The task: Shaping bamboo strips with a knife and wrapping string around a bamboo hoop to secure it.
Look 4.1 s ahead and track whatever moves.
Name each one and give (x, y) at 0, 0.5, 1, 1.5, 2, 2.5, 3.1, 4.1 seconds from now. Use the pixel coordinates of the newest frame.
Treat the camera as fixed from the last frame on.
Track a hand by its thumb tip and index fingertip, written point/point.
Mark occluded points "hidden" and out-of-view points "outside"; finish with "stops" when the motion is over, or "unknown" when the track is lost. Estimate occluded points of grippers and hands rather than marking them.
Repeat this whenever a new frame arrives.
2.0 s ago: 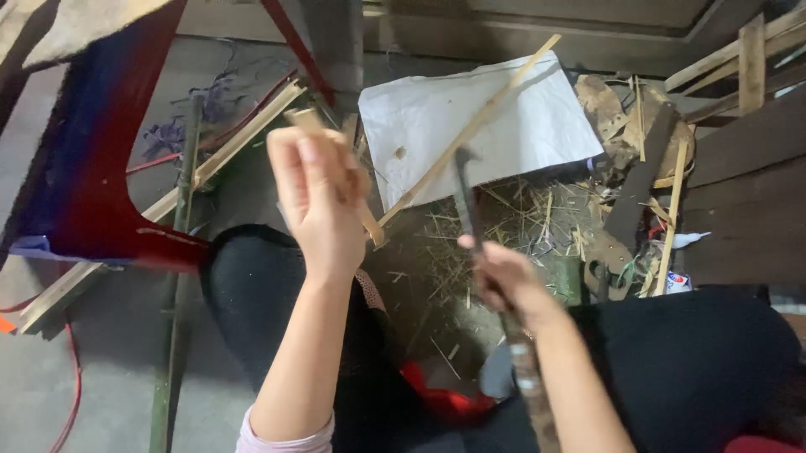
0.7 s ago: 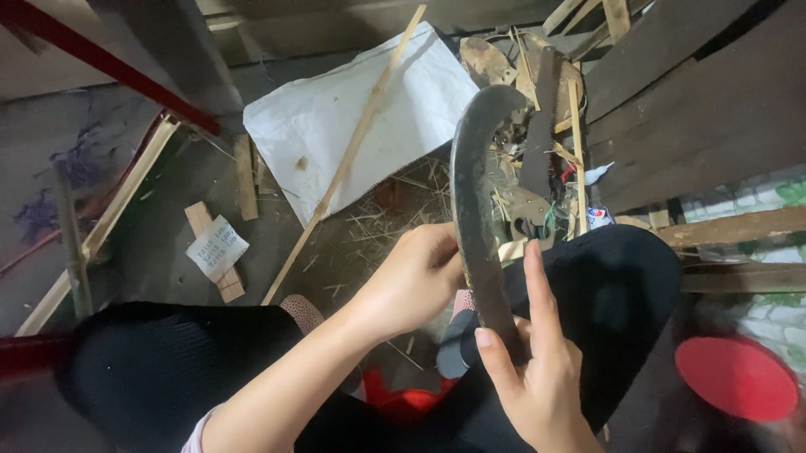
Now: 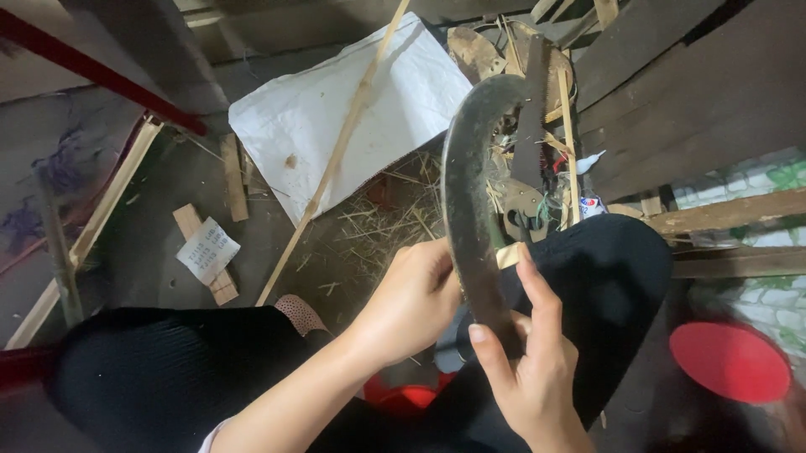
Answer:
curved billhook knife with wooden handle: (479, 271) (512, 244) (531, 247) (516, 257) (508, 256) (573, 264) (572, 272) (551, 257)
thin flexible bamboo hoop strip: (504, 257) (366, 300) (346, 241) (278, 224) (268, 251) (282, 227) (295, 223) (286, 244)
left hand: (469, 270)/(479, 277) (500, 250)/(500, 248) (498, 261)/(506, 253) (493, 267)/(505, 240) (475, 247)/(487, 235) (501, 234)/(526, 217) (509, 242)/(521, 236) (490, 237)/(497, 226)
right hand: (478, 328)/(528, 261) (525, 318)/(554, 233) (536, 320)/(570, 232) (517, 321)/(544, 242) (512, 306)/(533, 233) (604, 327)/(563, 247) (602, 334)/(560, 251) (581, 295)/(540, 224)

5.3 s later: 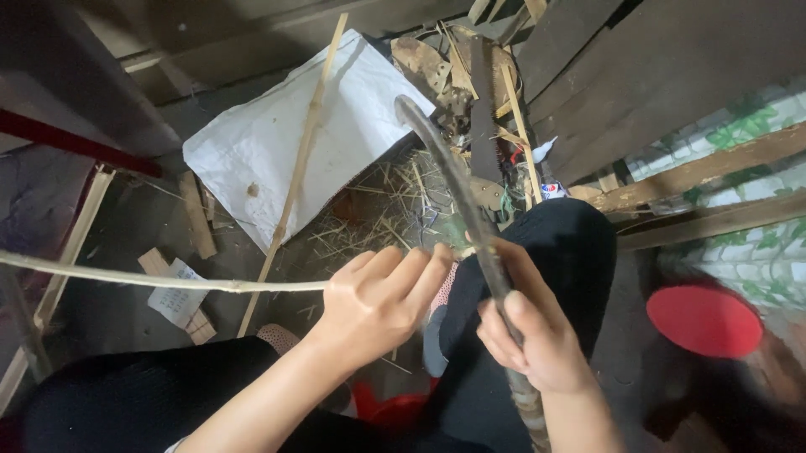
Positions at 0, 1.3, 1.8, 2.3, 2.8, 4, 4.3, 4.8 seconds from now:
curved billhook knife with wooden handle: (489, 264) (522, 259) (548, 248) (538, 248) (406, 268) (375, 406) stops
thin flexible bamboo hoop strip: (233, 286) (292, 219) (317, 245) (329, 256) (157, 231) (275, 289) (320, 332) (382, 385)
left hand: (431, 258)/(441, 242) (460, 254)/(464, 247) (453, 233)/(452, 224) (466, 231)/(466, 214) outside/(12, 239) outside (38, 261)/(96, 249) (337, 312)/(320, 364)
right hand: (515, 294)/(477, 241) (555, 285)/(485, 225) (582, 317)/(536, 225) (545, 304)/(539, 209) (407, 289)/(427, 244) (536, 179)/(483, 139) (460, 197)/(414, 221) (410, 274)/(389, 299)

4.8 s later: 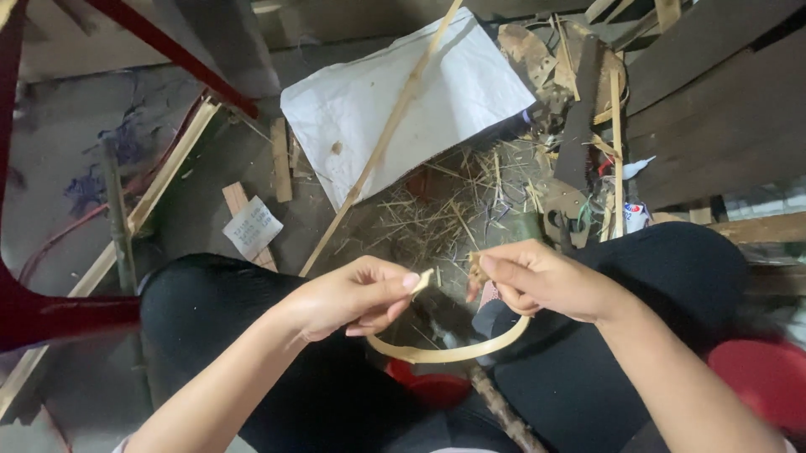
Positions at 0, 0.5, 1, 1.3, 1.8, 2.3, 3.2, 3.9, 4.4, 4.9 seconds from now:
thin flexible bamboo hoop strip: (441, 356) (440, 343) (440, 330) (442, 333) (448, 309) (448, 291) (451, 321) (449, 302) (449, 305) (450, 288)
left hand: (416, 275)/(390, 320) (423, 301)/(398, 339) (433, 325)/(430, 344) (434, 330)/(435, 345) (442, 342)/(434, 354) (448, 348)/(431, 356) (432, 353)/(441, 363) (432, 376)/(447, 374) (441, 377)/(443, 371) (458, 368)/(436, 362)
right hand: (489, 257)/(458, 278) (465, 296)/(443, 311) (448, 329)/(478, 349) (453, 339)/(438, 342) (458, 353)/(445, 351) (471, 356)/(484, 361) (498, 365)/(486, 347) (475, 401)/(484, 376) (478, 386)/(483, 373) (467, 372)/(484, 363)

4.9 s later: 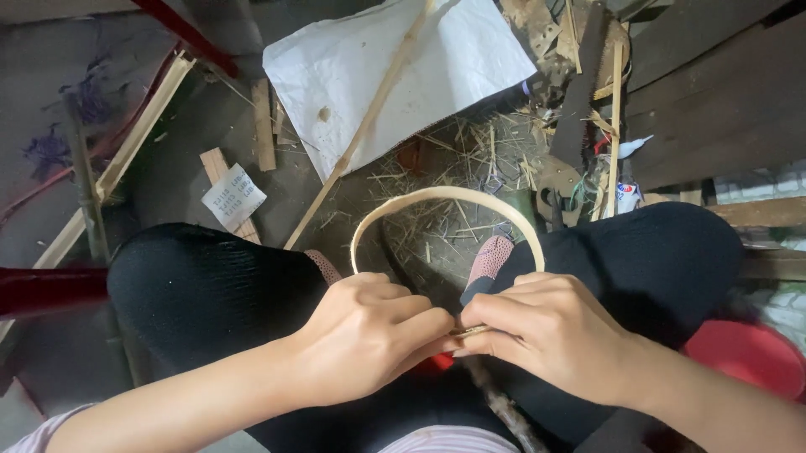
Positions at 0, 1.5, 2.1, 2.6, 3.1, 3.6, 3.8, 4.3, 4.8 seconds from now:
thin flexible bamboo hoop strip: (447, 258) (432, 238) (388, 196) (316, 169) (256, 147) (295, 146) (303, 152) (315, 169) (326, 156)
purple plastic string: (490, 181) (490, 181) (490, 181) (490, 181) (490, 181) (490, 181) (490, 181) (474, 188) (479, 179)
left hand: (454, 340)/(431, 334) (429, 260)/(429, 284) (334, 179)/(347, 209) (243, 178)/(270, 182) (291, 182)/(303, 189) (291, 185)/(315, 196) (278, 188)/(305, 196) (277, 185)/(304, 189) (280, 178)/(312, 189)
right hand: (462, 344)/(480, 336) (440, 260)/(455, 273) (498, 128)/(494, 86) (559, 142)/(566, 120) (515, 160)/(532, 143) (550, 157)/(553, 151) (578, 153)/(583, 148) (446, 208)/(447, 209) (487, 155)/(476, 159)

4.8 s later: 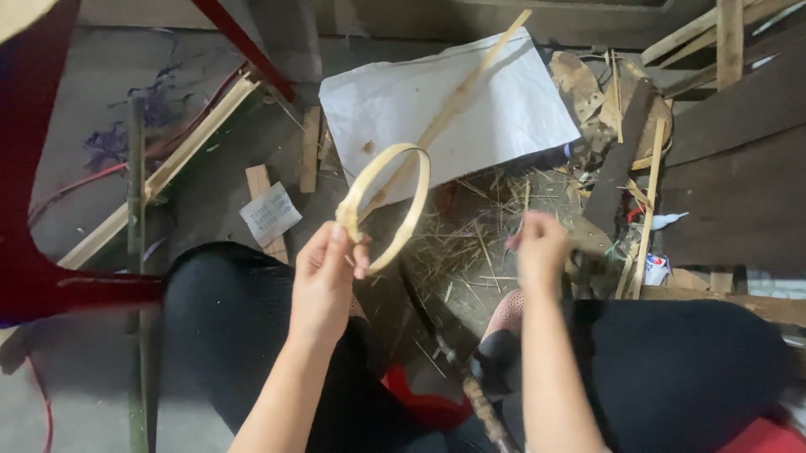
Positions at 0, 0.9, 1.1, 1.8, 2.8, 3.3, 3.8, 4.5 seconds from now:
thin flexible bamboo hoop strip: (384, 209) (405, 215) (386, 198) (387, 205) (414, 193) (447, 223) (470, 246) (477, 264)
purple plastic string: (516, 239) (555, 222) (534, 217) (517, 235) (499, 229) (466, 302) (465, 331) (458, 354)
left hand: (338, 224)/(366, 238) (386, 269)/(399, 273) (369, 255)/(389, 270) (366, 242)/(389, 251) (399, 251)/(410, 263) (455, 322)/(459, 299) (468, 341)/(468, 323) (472, 361)/(472, 344)
right hand: (529, 218)/(516, 219) (628, 238)/(639, 230) (576, 226)/(588, 209) (502, 243)/(505, 240) (527, 188)/(533, 186) (466, 303)/(468, 290) (488, 331)/(486, 327) (500, 353)/(498, 343)

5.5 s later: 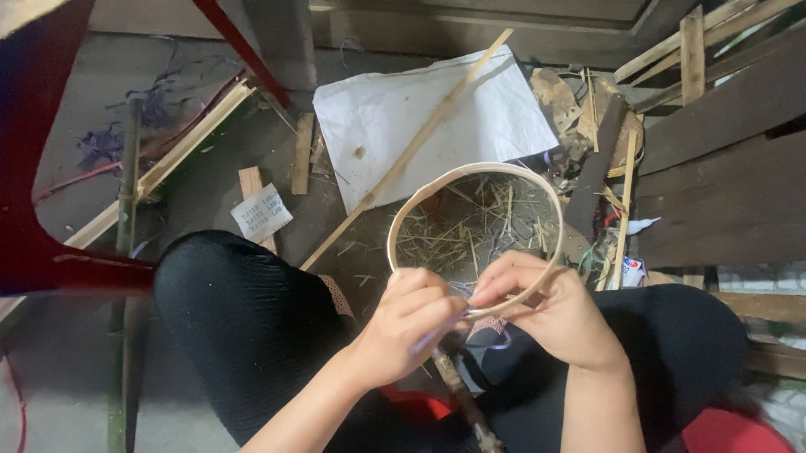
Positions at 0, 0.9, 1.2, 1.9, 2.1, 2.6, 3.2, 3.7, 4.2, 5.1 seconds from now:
thin flexible bamboo hoop strip: (476, 242) (466, 237) (468, 238) (453, 228) (453, 228) (457, 236) (456, 236) (489, 224) (498, 237) (478, 235)
purple plastic string: (456, 320) (442, 306) (445, 310) (445, 304) (448, 301) (442, 304) (446, 300) (505, 340) (490, 349) (477, 333)
left hand: (464, 322)/(466, 311) (454, 308)/(458, 297) (462, 313)/(464, 301) (452, 302)/(459, 288) (454, 302)/(460, 288) (457, 300)/(460, 294) (458, 296)/(463, 288) (518, 341)/(508, 311) (513, 339)/(508, 325) (499, 316)/(495, 303)
right hand: (484, 314)/(477, 302) (482, 309)/(477, 286) (488, 307)/(472, 282) (476, 307)/(466, 282) (474, 311)/(468, 281) (467, 299)/(464, 284) (475, 302)/(470, 271) (527, 330)/(515, 300) (508, 326)/(519, 319) (515, 319)/(495, 298)

